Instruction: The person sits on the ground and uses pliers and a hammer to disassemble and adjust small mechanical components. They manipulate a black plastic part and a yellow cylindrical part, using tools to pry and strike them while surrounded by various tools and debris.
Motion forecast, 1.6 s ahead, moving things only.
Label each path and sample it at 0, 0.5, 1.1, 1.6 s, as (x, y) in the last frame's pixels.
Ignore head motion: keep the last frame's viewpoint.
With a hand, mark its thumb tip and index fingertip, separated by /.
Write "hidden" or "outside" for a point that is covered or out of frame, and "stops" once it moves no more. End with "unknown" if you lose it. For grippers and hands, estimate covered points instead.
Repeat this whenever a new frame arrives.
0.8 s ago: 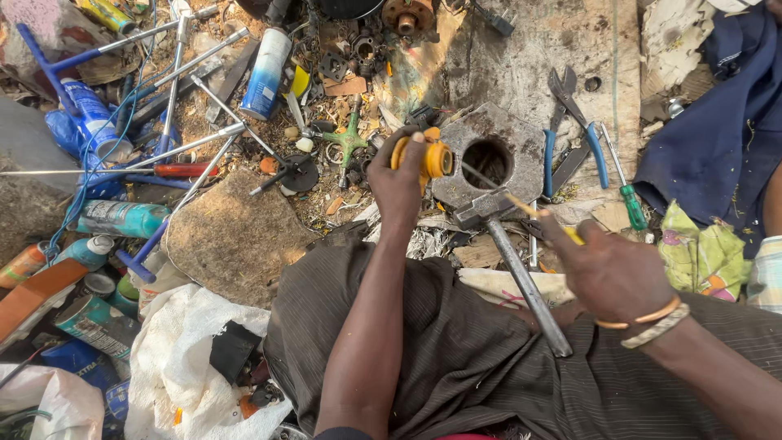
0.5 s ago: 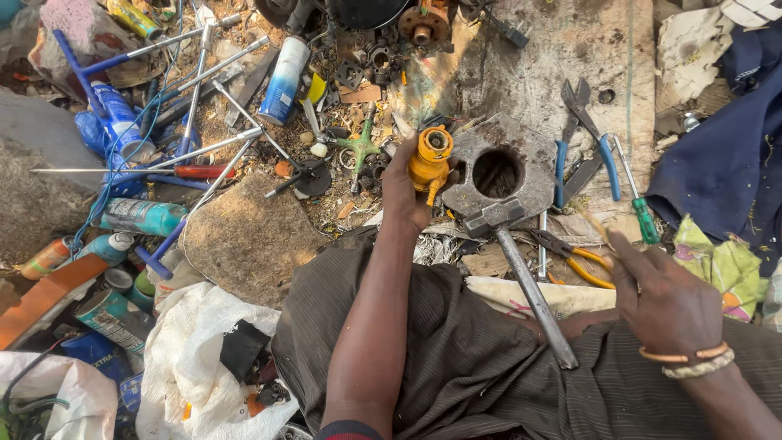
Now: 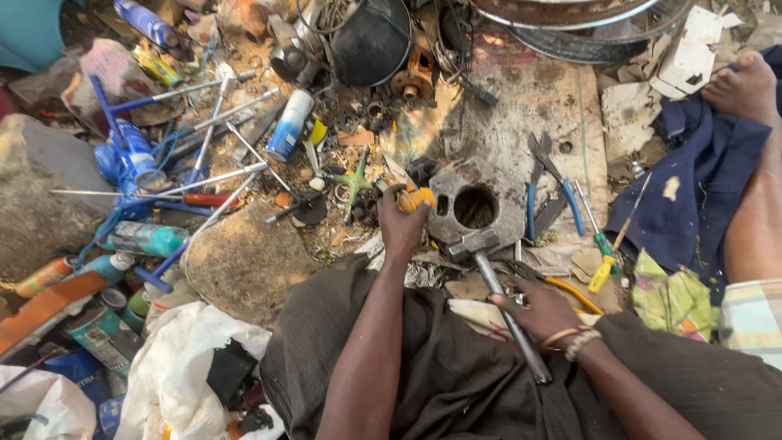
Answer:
yellow cylindrical part: (417, 199) (431, 221) stops
metal-handled hammer: (496, 288) (506, 275) (476, 229) (490, 224)
left hand: (428, 204)/(401, 186) (432, 243)/(415, 199) (434, 246)/(417, 230) (436, 248)/(420, 232)
right hand: (500, 299)/(519, 270) (500, 282)/(500, 282) (483, 254)/(498, 230) (493, 247)/(514, 222)

